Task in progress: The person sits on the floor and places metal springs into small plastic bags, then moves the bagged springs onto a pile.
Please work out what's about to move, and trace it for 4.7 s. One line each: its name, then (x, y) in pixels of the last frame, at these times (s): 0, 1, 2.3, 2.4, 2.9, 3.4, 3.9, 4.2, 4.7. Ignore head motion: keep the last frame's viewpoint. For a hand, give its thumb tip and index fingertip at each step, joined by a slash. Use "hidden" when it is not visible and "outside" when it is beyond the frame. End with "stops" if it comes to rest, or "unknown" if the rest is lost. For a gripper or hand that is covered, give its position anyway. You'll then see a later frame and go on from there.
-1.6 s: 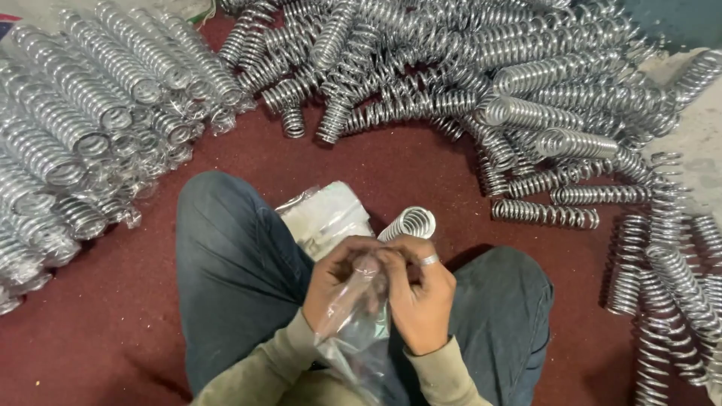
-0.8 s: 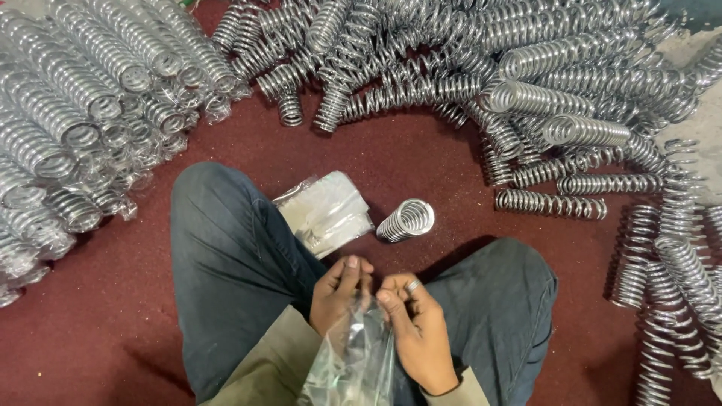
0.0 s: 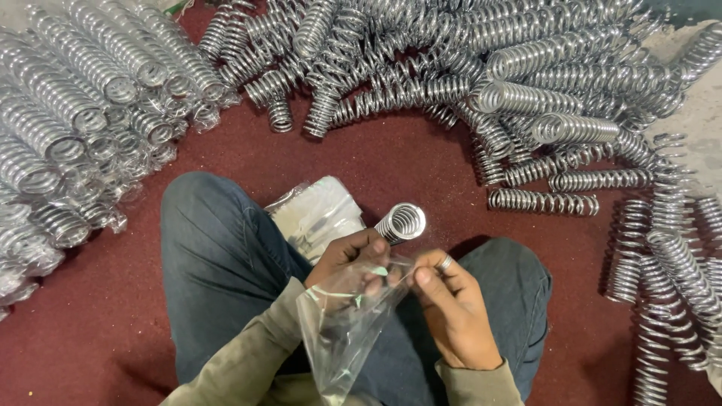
chrome coil spring: (399, 224) (400, 224) (392, 276) (380, 276) (108, 197) hidden hidden hidden hidden
clear plastic bag: (347, 321) (388, 213) (383, 272) (376, 276) (104, 191) hidden hidden hidden hidden
chrome coil spring: (543, 203) (543, 203) (543, 203) (543, 203) (543, 203) (544, 199) (535, 207) (462, 203) (385, 203)
clear plastic bag: hidden hidden hidden hidden hidden hidden hidden (304, 206) (297, 163)
left hand: (382, 260)/(379, 256) (377, 232)/(377, 210) (427, 315)/(423, 248) (394, 305)/(372, 236) (152, 242)/(81, 190) (158, 189)/(130, 154) (310, 206)/(292, 193) (309, 200)/(298, 197) (275, 154)/(286, 137)
right hand: (418, 271)/(410, 275) (404, 219)/(407, 209) (393, 272)/(413, 252) (386, 279)/(382, 259) (332, 307)/(333, 261) (532, 200)/(559, 209) (534, 208)/(555, 214) (438, 204)/(466, 177) (357, 215)/(382, 176)

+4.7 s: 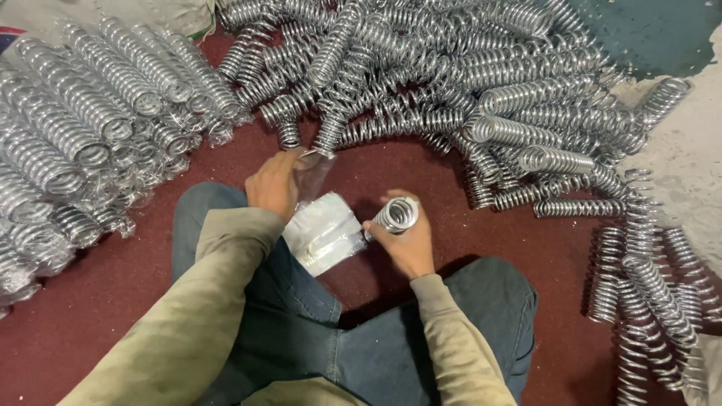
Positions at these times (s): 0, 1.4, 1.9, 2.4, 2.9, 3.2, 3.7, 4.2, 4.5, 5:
chrome coil spring: (391, 218) (397, 214) (391, 223) (392, 202) (400, 272) (395, 280) (0, 144) hidden hidden hidden
clear plastic bag: (309, 178) (394, 246) (408, 207) (396, 191) (400, 273) (390, 279) outside hidden hidden hidden
chrome coil spring: (555, 161) (555, 161) (555, 161) (555, 161) (555, 161) (555, 161) (555, 161) (558, 160) (547, 159) (454, 221)
left hand: (290, 169)/(301, 154) (390, 192)/(390, 202) (368, 220)/(368, 214) (397, 247)/(371, 230) (406, 272)/(413, 270) (416, 320)/(385, 259) (73, 177)/outside (103, 166)/(54, 130) (305, 218)/(306, 202) (306, 210)/(299, 204)
right hand: (364, 227)/(389, 193) (417, 201)/(409, 209) (398, 222)/(397, 222) (377, 278)/(395, 226) (398, 268)/(401, 260) (409, 279)/(392, 264) (343, 290)/(351, 235) (548, 160)/(579, 163) (524, 158)/(556, 154) (472, 183)/(478, 194)

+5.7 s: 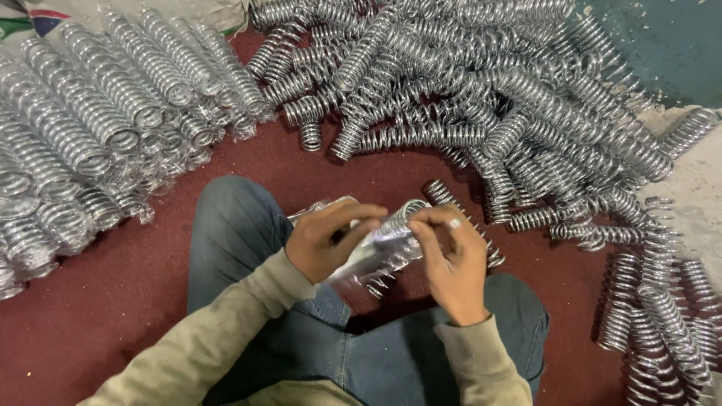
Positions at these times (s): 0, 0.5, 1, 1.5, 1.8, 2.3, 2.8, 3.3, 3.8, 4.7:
chrome coil spring: (400, 220) (400, 220) (400, 220) (403, 222) (386, 244) (382, 230) (383, 278) (141, 101) (81, 73) (81, 73)
clear plastic bag: (372, 254) (380, 329) (400, 256) (388, 232) (380, 240) (381, 230) (383, 278) (141, 101) (81, 73) (81, 73)
chrome coil spring: (386, 277) (386, 277) (386, 277) (386, 277) (386, 277) (386, 277) (386, 277) (386, 277) (403, 236) (399, 215)
left hand: (379, 224)/(386, 211) (398, 289)/(405, 304) (404, 194)/(404, 204) (375, 229)/(374, 215) (397, 248)/(394, 218) (389, 273)/(374, 215) (408, 290)/(408, 259) (148, 110)/(170, 93) (241, 162)/(223, 132) (344, 165)/(359, 159)
right hand: (411, 221)/(410, 219) (424, 256)/(426, 274) (433, 203)/(422, 207) (414, 238)/(417, 221) (392, 248)/(391, 234) (401, 224)/(395, 216) (397, 274)/(396, 232) (384, 309)/(385, 276) (388, 266)/(393, 240) (404, 202)/(431, 163)

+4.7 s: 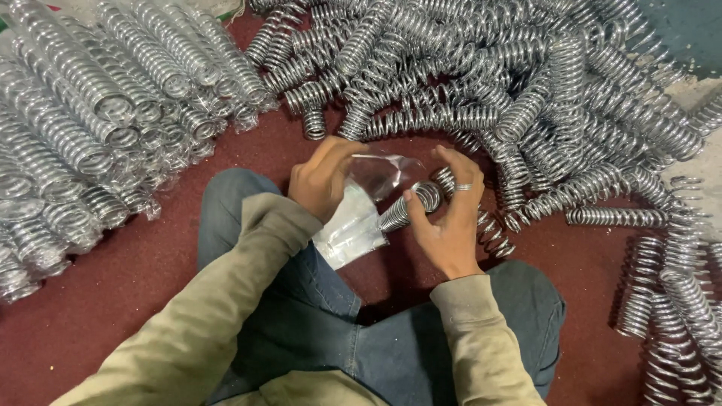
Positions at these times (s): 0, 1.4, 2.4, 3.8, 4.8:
chrome coil spring: (408, 206) (417, 205) (410, 218) (172, 53) hidden
clear plastic bag: (381, 176) (398, 223) (410, 220) (172, 53) hidden
chrome coil spring: (478, 217) (478, 217) (478, 217) (455, 211) (418, 184)
left hand: (349, 155)/(364, 147) (400, 209)/(402, 213) (413, 267)/(398, 215) (225, 118)/(216, 73) (348, 157)/(346, 153)
right hand: (413, 192)/(442, 150) (432, 205)/(426, 201) (433, 220)/(427, 210) (456, 248)/(480, 214) (402, 171)/(427, 141)

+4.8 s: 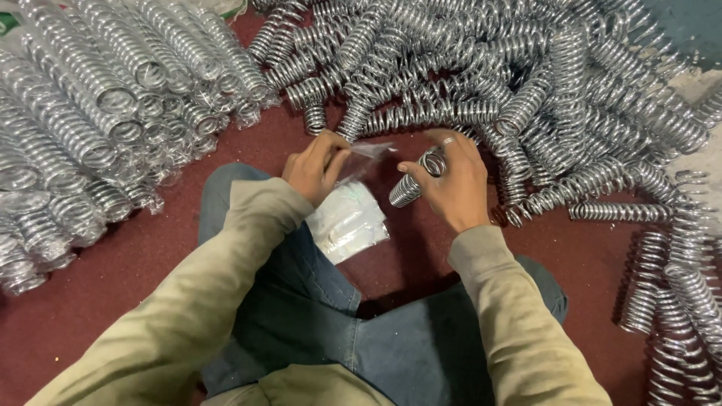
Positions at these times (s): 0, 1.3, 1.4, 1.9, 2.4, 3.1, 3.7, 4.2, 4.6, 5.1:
chrome coil spring: (417, 178) (427, 178) (426, 183) (427, 189) (428, 201) (373, 225) (45, 80) hidden hidden hidden
clear plastic bag: (363, 158) (439, 213) (417, 222) (430, 181) (428, 202) (373, 225) (45, 80) hidden hidden hidden
chrome coil spring: (570, 191) (570, 191) (570, 191) (570, 191) (570, 191) (570, 191) (570, 192) (474, 203) (415, 193) (416, 182)
clear plastic bag: hidden hidden hidden hidden hidden hidden hidden hidden (335, 180) (385, 248)
left hand: (348, 153)/(346, 148) (423, 162)/(417, 178) (408, 178)/(403, 185) (406, 215)/(408, 178) (425, 250)/(412, 199) (397, 250)/(397, 215) (133, 132)/(84, 90) (348, 212)/(331, 190) (322, 181)/(321, 155) (372, 229)/(361, 193)
right hand: (401, 165)/(426, 135) (457, 172)/(451, 177) (434, 182)/(430, 181) (420, 217)/(419, 200) (446, 204)/(439, 198) (421, 245)/(435, 221) (485, 229)/(515, 213) (500, 164)/(509, 172) (399, 175)/(432, 165) (412, 201)/(392, 199)

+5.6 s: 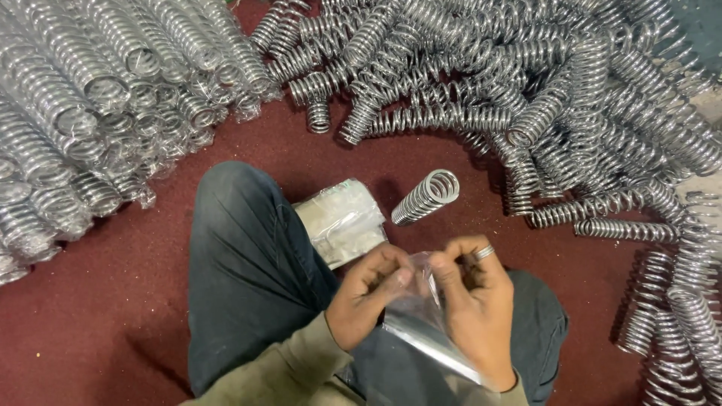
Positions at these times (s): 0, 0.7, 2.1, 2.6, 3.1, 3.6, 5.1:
chrome coil spring: (425, 197) (428, 194) (428, 273) (328, 234) hidden hidden hidden
clear plastic bag: (423, 333) (402, 232) (428, 270) (328, 231) hidden hidden hidden
chrome coil spring: hidden hidden hidden hidden (668, 392) (645, 389) (437, 205)
left hand: (407, 272)/(411, 275) (400, 198)/(396, 203) (450, 270)/(453, 260) (338, 247)/(319, 204) (184, 106)/(139, 71) (320, 197)/(319, 184) (415, 256)/(421, 243)
right hand: (435, 256)/(443, 264) (434, 188)/(430, 190) (436, 278)/(440, 284) (352, 300)/(350, 246) (632, 359)/(686, 379) (611, 386)/outside (449, 248)/(444, 243)

